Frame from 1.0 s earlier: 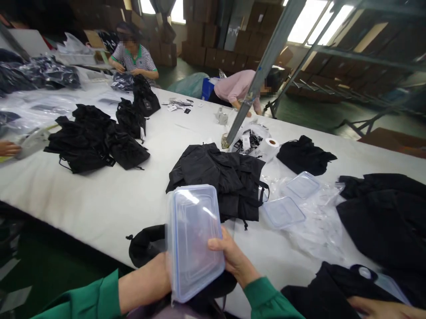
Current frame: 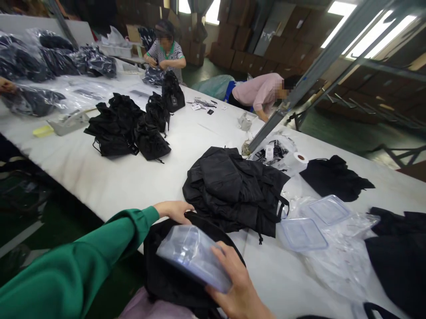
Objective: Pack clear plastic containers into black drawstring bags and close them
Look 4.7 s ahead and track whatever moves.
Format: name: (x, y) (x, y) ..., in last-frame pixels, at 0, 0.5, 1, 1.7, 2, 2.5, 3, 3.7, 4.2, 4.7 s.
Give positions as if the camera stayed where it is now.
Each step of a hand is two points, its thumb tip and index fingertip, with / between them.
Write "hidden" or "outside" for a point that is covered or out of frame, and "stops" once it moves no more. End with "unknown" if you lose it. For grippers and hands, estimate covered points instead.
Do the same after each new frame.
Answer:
clear plastic container with blue-rimmed lid: (193, 257) (182, 254) (186, 247) (184, 240) (196, 233) (181, 234) (187, 238) (198, 242) (199, 249) hidden
black drawstring bag: (183, 276) (184, 276) (186, 271) (191, 269) (195, 254) (186, 255) (190, 258) (197, 265) (198, 267) (198, 255)
left hand: (186, 222)/(194, 212) (195, 215)/(200, 218) (204, 211)/(209, 216) (186, 269)/(185, 273) (196, 272)/(194, 280) (160, 238)/(171, 251) unknown
right hand: (214, 282)/(212, 244) (191, 266)/(191, 235) (194, 239)/(198, 219) (180, 249)/(191, 219) (183, 247)/(191, 220) (182, 257)/(187, 218) (189, 260)/(191, 225) (212, 243)/(210, 231) (218, 240)/(213, 240) (212, 260)/(210, 263)

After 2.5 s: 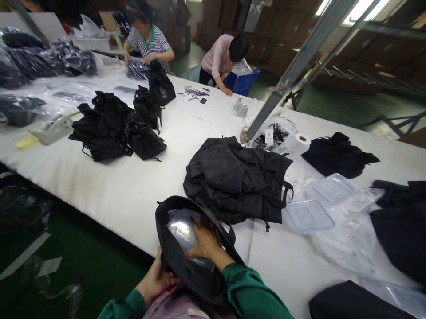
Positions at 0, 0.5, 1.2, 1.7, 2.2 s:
clear plastic container with blue-rimmed lid: (186, 234) (193, 237) (204, 245) (206, 250) hidden
black drawstring bag: (194, 255) (198, 260) (206, 270) (207, 270) (206, 256)
right hand: (190, 257)/(191, 217) (198, 260)/(196, 223) (219, 243)/(215, 230) (225, 239)/(220, 239) (221, 261)/(220, 263)

